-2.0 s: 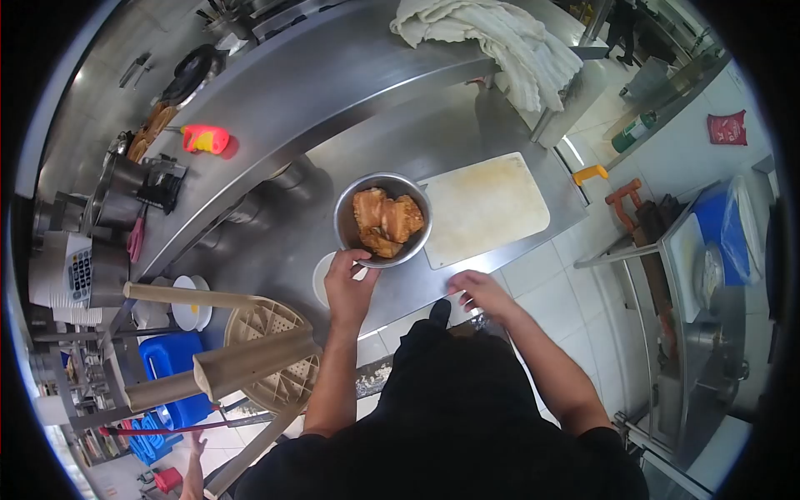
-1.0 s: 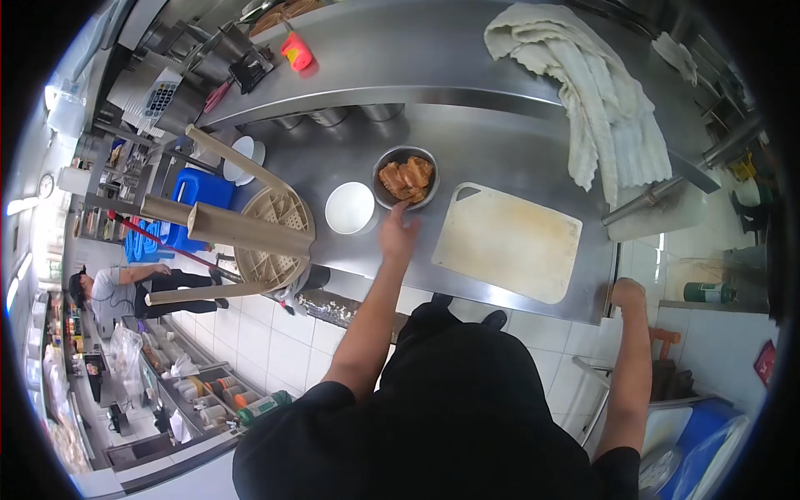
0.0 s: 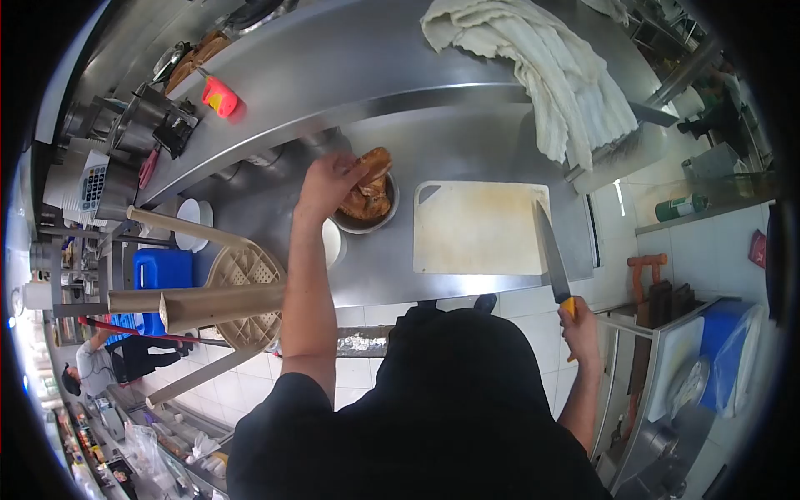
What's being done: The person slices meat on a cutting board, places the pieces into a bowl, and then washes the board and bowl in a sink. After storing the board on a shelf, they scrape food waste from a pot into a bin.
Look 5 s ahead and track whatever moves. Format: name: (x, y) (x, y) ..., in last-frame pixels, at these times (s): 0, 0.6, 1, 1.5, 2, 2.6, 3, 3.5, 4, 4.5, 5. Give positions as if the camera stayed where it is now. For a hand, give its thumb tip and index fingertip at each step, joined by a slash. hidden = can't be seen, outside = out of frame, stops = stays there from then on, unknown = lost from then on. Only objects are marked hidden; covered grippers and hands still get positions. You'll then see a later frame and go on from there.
long knife with yellow handle: (555, 265) (541, 267) (537, 264) (524, 249) (504, 245) (485, 223) (487, 230) (486, 239) (477, 233) (479, 234) (502, 228)
piece of browned pork belly: (370, 166) (484, 234) (484, 234) (493, 233) (492, 232) (488, 225) (489, 237) stops
left hand: (362, 171)/(353, 165) (481, 246)/(482, 217) (483, 228)/(461, 214) (490, 247)/(494, 219) (488, 247)/(481, 224) (484, 242)/(479, 220) (483, 260)/(470, 223) (480, 255)/(473, 233) (479, 253)/(472, 235) (476, 259)/(468, 232) (492, 253)/(484, 222)
right hand: (562, 310)/(566, 307) (546, 305)/(555, 304) (546, 305)/(555, 303) (533, 291)/(545, 290) (523, 291)/(533, 288) (497, 261)/(507, 257) (502, 272)/(512, 267) (508, 287)/(520, 282) (492, 271)/(502, 266) (493, 272)/(505, 267) (513, 262)/(524, 265)

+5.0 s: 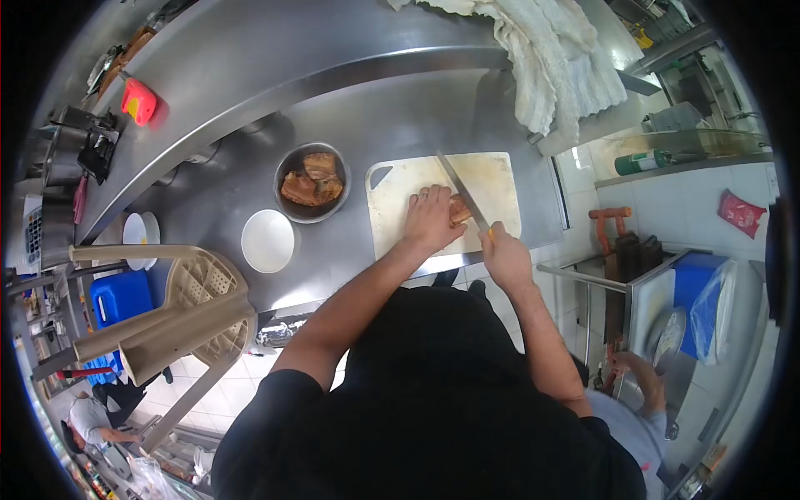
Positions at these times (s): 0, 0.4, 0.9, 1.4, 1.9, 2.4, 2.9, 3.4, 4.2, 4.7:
long knife with yellow handle: (468, 200) (473, 211) (463, 201) (467, 204) (466, 207) (467, 206) (494, 213) (486, 216) (492, 216) (469, 217)
piece of browned pork belly: (456, 209) (457, 208) (460, 206) (462, 208) (462, 209) (454, 216) (463, 217) (476, 204) stops
left hand: (460, 227)/(448, 195) (461, 221)/(451, 200) (462, 219)/(452, 199) (465, 221)/(456, 200) (463, 220)/(456, 203) (468, 241)/(437, 188) (467, 228)/(463, 196) (439, 236)/(413, 204) (397, 197)/(390, 183) (318, 173)/(312, 152)
right hand: (484, 236)/(495, 238) (496, 256)/(509, 255) (480, 240)/(492, 236) (484, 247)/(497, 245) (481, 252)/(495, 248) (481, 245)/(493, 238) (503, 253)/(516, 250) (493, 257)/(508, 255) (499, 256)/(510, 256) (488, 258)/(502, 257)

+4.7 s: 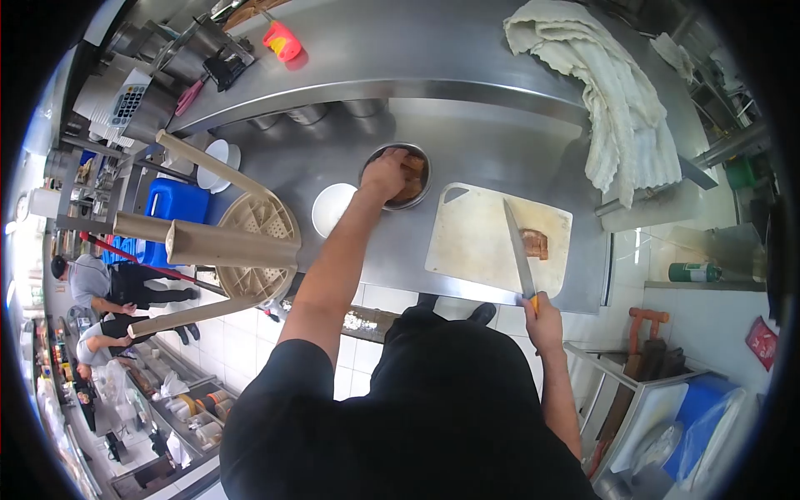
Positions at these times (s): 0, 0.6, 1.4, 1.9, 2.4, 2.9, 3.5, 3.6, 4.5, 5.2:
long knife with yellow handle: (521, 259) (521, 261) (524, 262) (569, 281) (577, 272) (584, 269) (583, 265) (584, 266) (578, 277) (577, 295)
white cutting board: (501, 237) (501, 237) (506, 244) (557, 262) (563, 257) (567, 248) stops
piece of browned pork belly: (410, 165) (405, 179) (405, 184) (405, 184) (405, 184) (405, 184) (405, 184) (405, 184) (401, 165) (563, 250)
left hand: (406, 172)/(407, 152) (398, 168)/(401, 159) (456, 259)/(443, 225) (514, 292)/(508, 237) (531, 291)/(521, 231) (529, 275)/(532, 212) (530, 271)/(533, 208) (531, 275)/(531, 213) (400, 169)/(402, 158) (551, 268)/(562, 241)
right hand: (525, 301)/(537, 305) (522, 303)/(534, 306) (525, 308)/(537, 308) (568, 328)/(577, 328) (582, 314)/(590, 315) (579, 310)/(587, 311) (577, 303)/(585, 305) (578, 303)/(586, 304) (566, 318)/(574, 324) (564, 333)/(568, 341)

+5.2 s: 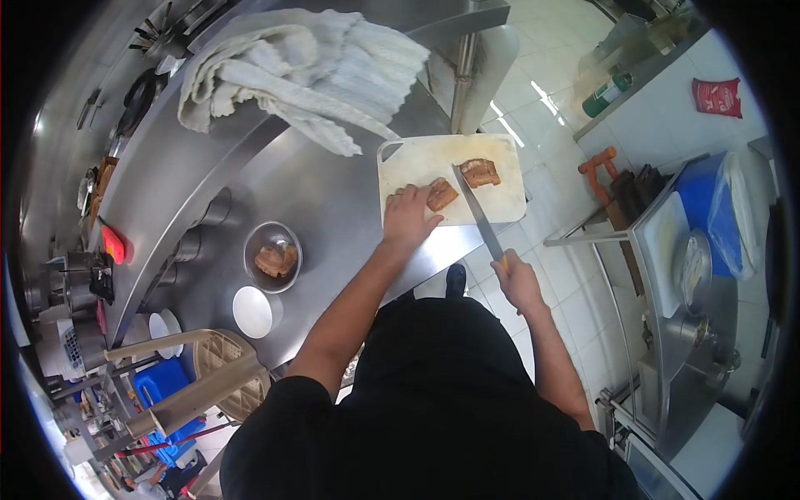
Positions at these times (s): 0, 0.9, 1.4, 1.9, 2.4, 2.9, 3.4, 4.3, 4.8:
long knife with yellow handle: (481, 221) (431, 184) (437, 197) (424, 188) (447, 188) (451, 189) (438, 178) (492, 181) (496, 173)
piece of browned pork belly: (439, 194) (439, 191) (437, 192) (436, 191) (436, 189) (439, 188) (440, 187) (471, 175) (475, 169)
left hand: (438, 219)/(428, 189) (437, 206)/(425, 188) (431, 216)/(420, 189) (429, 211)/(419, 192) (441, 205)/(424, 174) (444, 202)/(430, 179) (445, 206)/(428, 178) (464, 192)/(457, 159) (471, 183)/(461, 156)
right hand: (495, 263)/(507, 266) (454, 223)/(466, 218) (467, 238)/(479, 231) (446, 230)/(459, 223) (474, 227)/(487, 222) (478, 228)/(489, 221) (459, 218)/(472, 209) (496, 231)/(511, 227) (509, 215)/(521, 211)

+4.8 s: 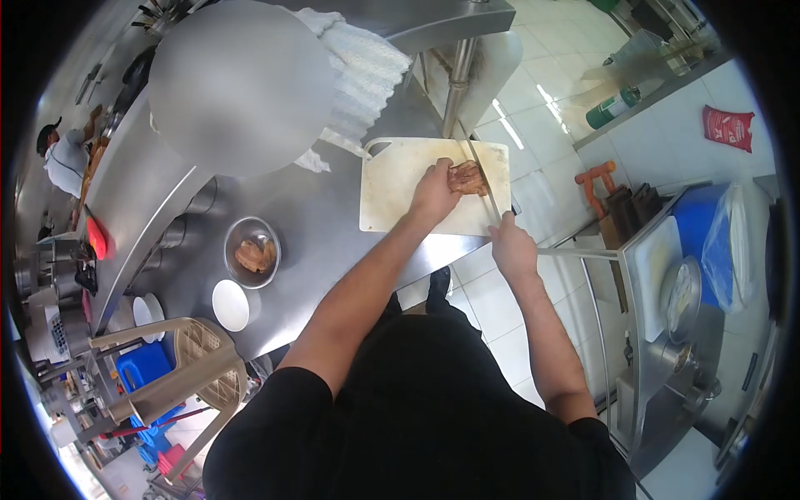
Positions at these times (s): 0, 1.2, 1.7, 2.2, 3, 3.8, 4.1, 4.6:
long knife with yellow handle: (485, 185) (501, 220) (428, 245) (425, 228) (444, 221) (405, 216) (392, 194) (392, 197)
piece of browned pork belly: (249, 256) (249, 256) (255, 250) (261, 254) (395, 201) stops
left hand: (457, 193)/(450, 164) (447, 184)/(437, 179) (248, 252)/(242, 235) (251, 258)/(254, 246) (398, 214)/(378, 192) (382, 196)/(382, 193) (380, 195)/(381, 193) (374, 201)/(372, 193)
right hand: (493, 230)/(507, 227) (504, 266)/(518, 260) (454, 287)/(466, 282) (452, 270)/(465, 265) (463, 268)/(476, 265) (427, 262)/(442, 254) (408, 234)/(422, 226) (413, 237)/(427, 228)

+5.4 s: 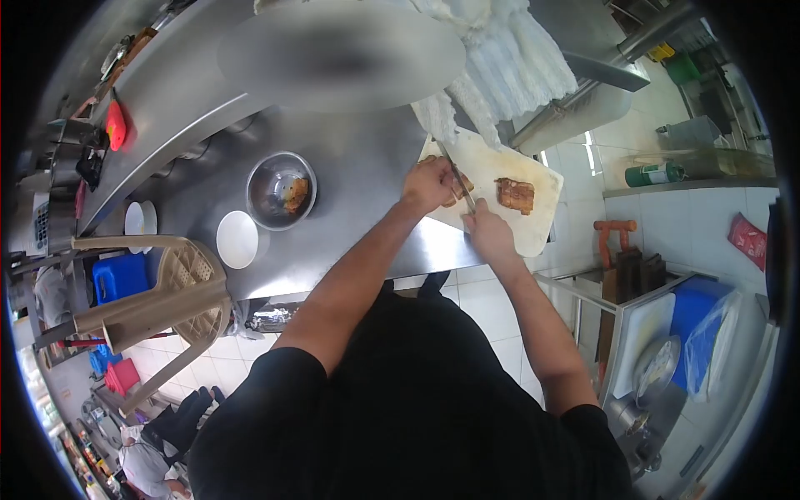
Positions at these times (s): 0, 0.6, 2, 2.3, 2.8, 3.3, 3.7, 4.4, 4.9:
long knife with yellow handle: (459, 179) (470, 193) (461, 191) (465, 191) (444, 189) (441, 178) (441, 175) (473, 189) (479, 198)
left hand: (448, 175)/(446, 173) (439, 180)/(435, 172) (351, 248)/(345, 252) (380, 223)/(373, 208) (430, 173)/(430, 169) (429, 176)/(428, 174) (433, 175)/(429, 167) (447, 205)/(447, 163) (454, 205)/(454, 171)
right hand: (467, 218)/(479, 213) (482, 241)/(498, 238) (470, 235)/(485, 236) (478, 237)/(490, 238) (460, 232)/(471, 231) (452, 224)/(458, 217) (454, 221)/(460, 214) (479, 240)/(488, 238) (481, 250)/(490, 252)

